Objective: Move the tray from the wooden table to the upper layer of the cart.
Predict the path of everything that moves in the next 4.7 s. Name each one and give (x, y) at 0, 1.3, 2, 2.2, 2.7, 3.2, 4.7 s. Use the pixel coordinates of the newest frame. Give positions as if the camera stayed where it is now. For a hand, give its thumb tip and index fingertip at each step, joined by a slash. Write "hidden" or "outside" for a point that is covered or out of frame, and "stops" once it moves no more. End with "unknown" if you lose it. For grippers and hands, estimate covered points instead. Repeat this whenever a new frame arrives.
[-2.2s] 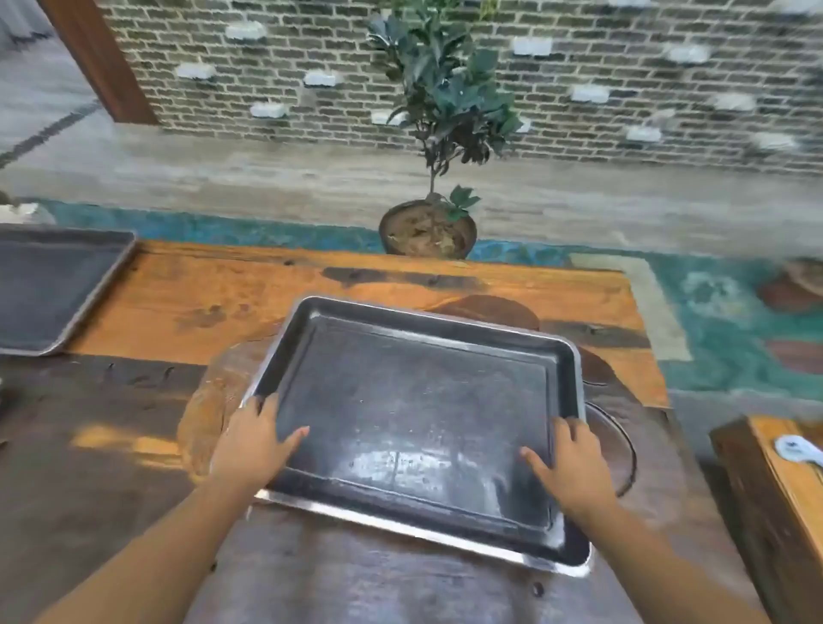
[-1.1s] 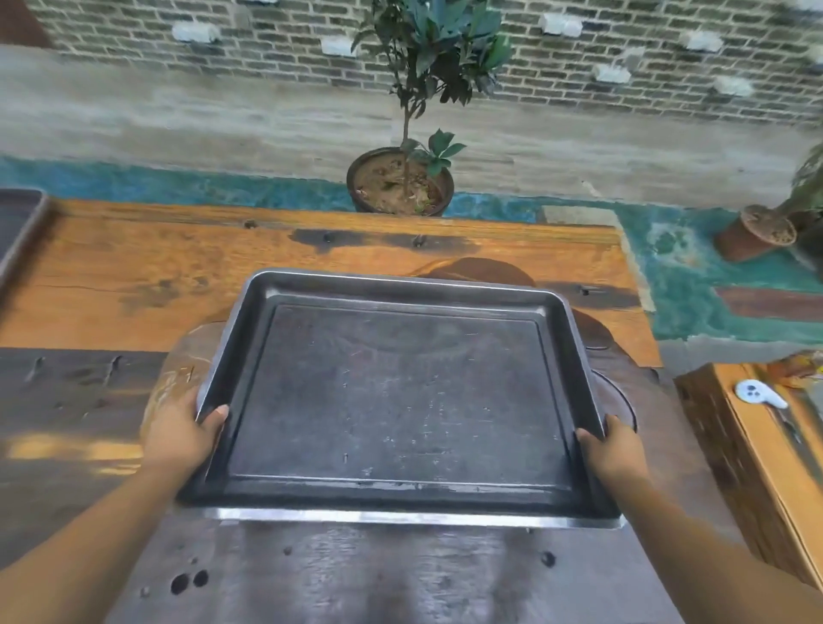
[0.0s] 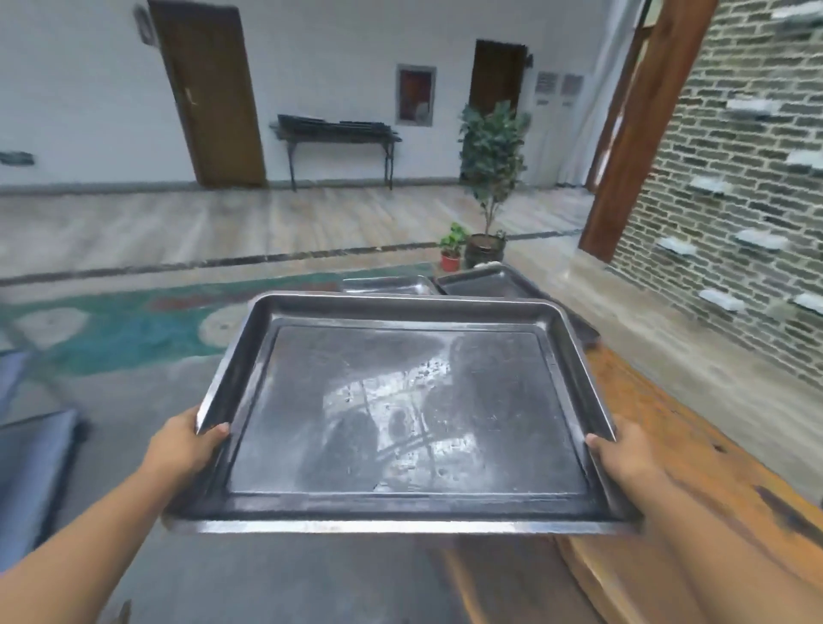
dark steel tray: (406, 404) (64, 281) outside outside outside outside outside
left hand: (225, 428)/(218, 420) outside outside outside outside outside outside
right hand: (586, 442)/(593, 439) (201, 258)/(204, 257) (42, 241)/(46, 240) outside outside outside outside

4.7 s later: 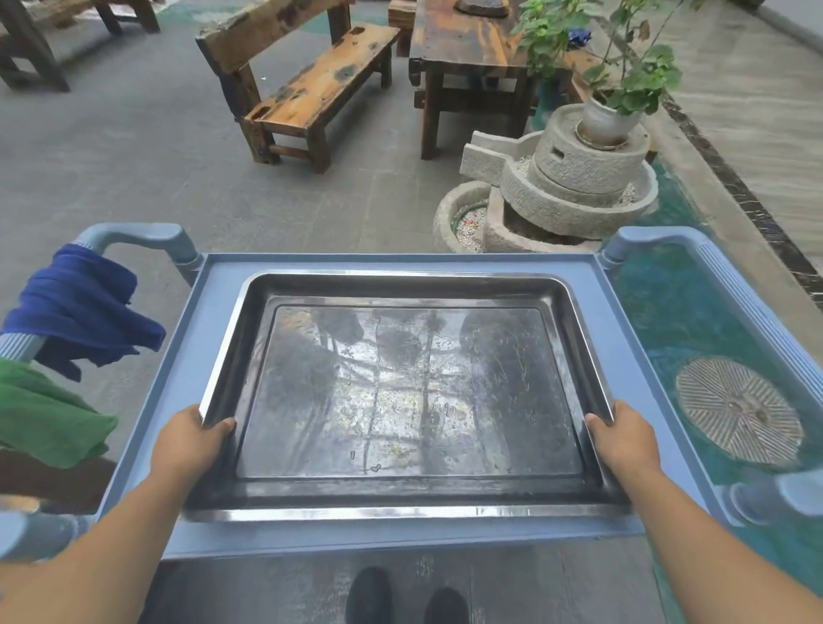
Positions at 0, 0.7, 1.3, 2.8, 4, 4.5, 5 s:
dark steel tray: (409, 386) (409, 386) (407, 382) (390, 390) (392, 379) stops
left hand: (230, 418)/(216, 429) (232, 417)/(208, 393) (375, 491)/(356, 446) (403, 522)/(361, 473) (418, 500)/(372, 459) (419, 489)/(379, 469) (391, 403)/(375, 374)
right hand: (593, 415)/(604, 423) (591, 408)/(613, 404) (468, 460)/(489, 424) (477, 505)/(472, 427) (487, 478)/(477, 407) (487, 481)/(475, 403) (494, 389)/(503, 361)

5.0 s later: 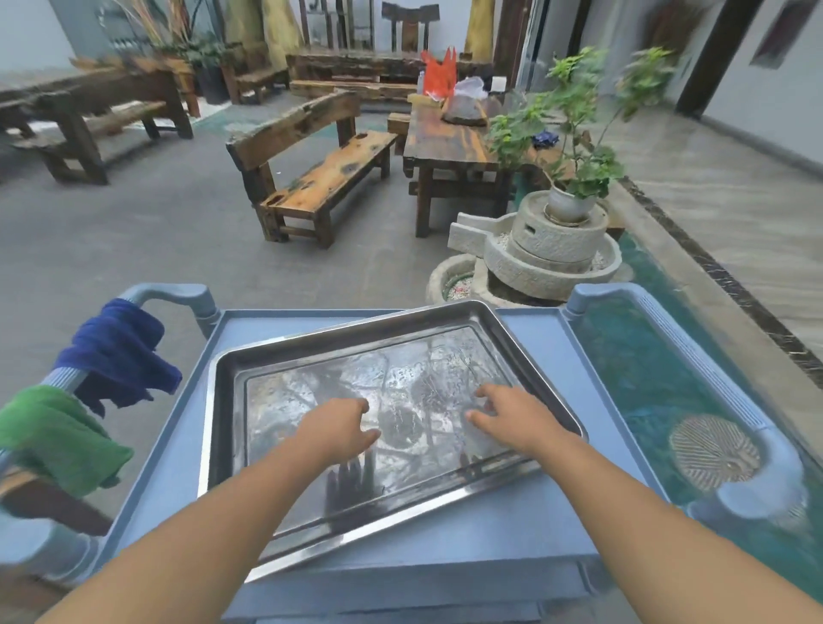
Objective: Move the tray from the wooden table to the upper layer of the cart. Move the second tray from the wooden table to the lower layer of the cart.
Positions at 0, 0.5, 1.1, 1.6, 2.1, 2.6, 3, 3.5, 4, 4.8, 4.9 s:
left hand: (378, 427)/(365, 405) (370, 384)/(367, 375) outside unknown
right hand: (466, 412)/(476, 391) (442, 388)/(458, 379) outside unknown

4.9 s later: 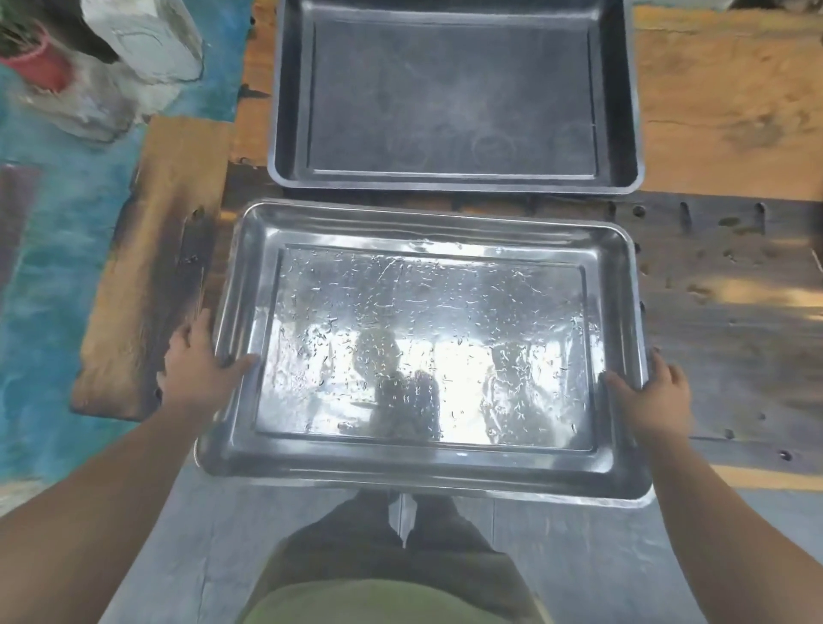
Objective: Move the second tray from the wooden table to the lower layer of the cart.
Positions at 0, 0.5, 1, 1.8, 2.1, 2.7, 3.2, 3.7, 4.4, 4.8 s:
shiny silver steel tray: (427, 347) (426, 348) (425, 348) (439, 241) (414, 161) (290, 196) (32, 468) outside outside outside
left hand: (256, 354)/(202, 313) (247, 351)/(219, 329) (236, 344)/(225, 330) (150, 230)/(138, 211) (72, 161)/(53, 142) outside outside outside outside outside
right hand: (607, 374)/(651, 354) (608, 373)/(636, 363) (611, 370)/(633, 383) (725, 274)/(740, 273) (779, 196)/(799, 186) (645, 150)/(660, 141) (315, 188)/(322, 178) outside outside outside

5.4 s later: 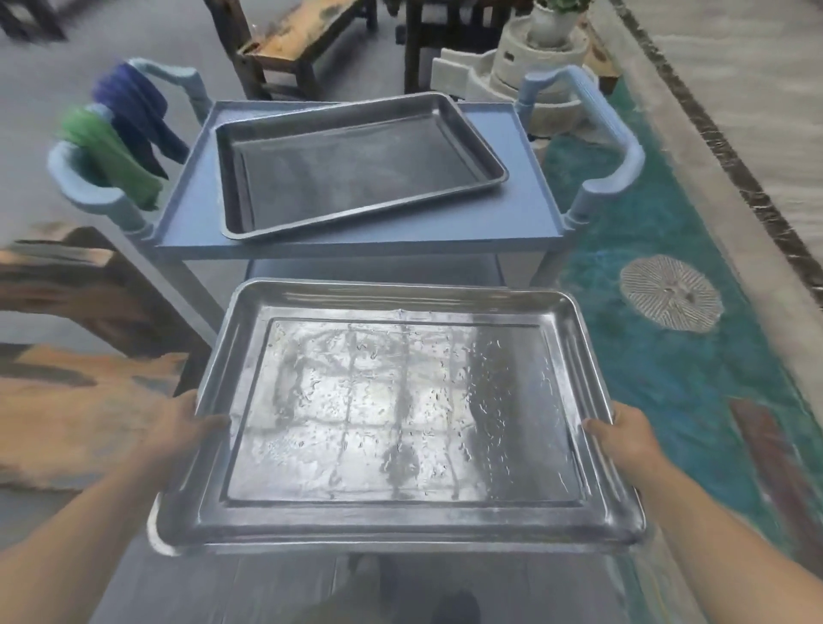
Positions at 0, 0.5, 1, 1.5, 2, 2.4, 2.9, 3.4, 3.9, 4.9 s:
shiny silver steel tray: (404, 409) (372, 366) (381, 335) (380, 299) (380, 280) (380, 279) (382, 281) (375, 284) (374, 287) (364, 283)
left hand: (226, 421)/(216, 413) (227, 374)/(222, 366) (267, 347)/(263, 343) (283, 305)/(274, 306) (288, 287)/(276, 287) (292, 286)/(283, 281) (292, 288)/(284, 284) (332, 291)/(321, 273) (345, 326)/(339, 307) (353, 322)/(336, 312)
right hand: (586, 423)/(588, 424) (527, 378)/(528, 377) (495, 341)/(498, 344) (475, 301)/(485, 298) (468, 282)/(485, 276) (470, 282)/(488, 269) (471, 281)/(488, 271) (424, 292)/(432, 274) (406, 325)/(416, 300) (410, 310)/(420, 289)

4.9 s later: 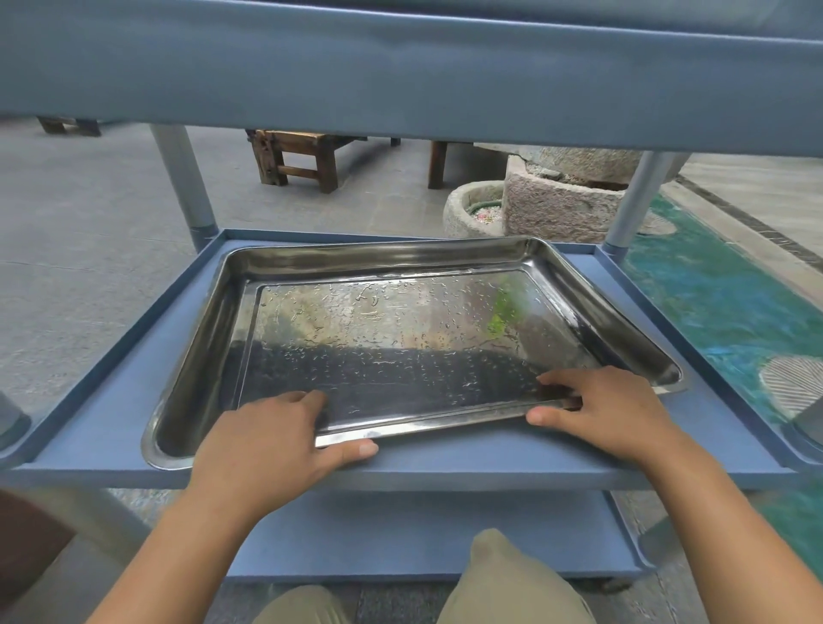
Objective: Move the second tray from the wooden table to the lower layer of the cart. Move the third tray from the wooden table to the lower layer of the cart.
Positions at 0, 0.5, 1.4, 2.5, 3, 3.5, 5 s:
shiny silver steel tray: (401, 345) (401, 340) (405, 333) (394, 241) (394, 241) hidden hidden
left hand: (371, 446)/(323, 417) (383, 433)/(343, 408) (392, 421)/(342, 416) unknown
right hand: (533, 418)/(530, 369) (535, 398)/(537, 369) (533, 385)/(545, 373) unknown

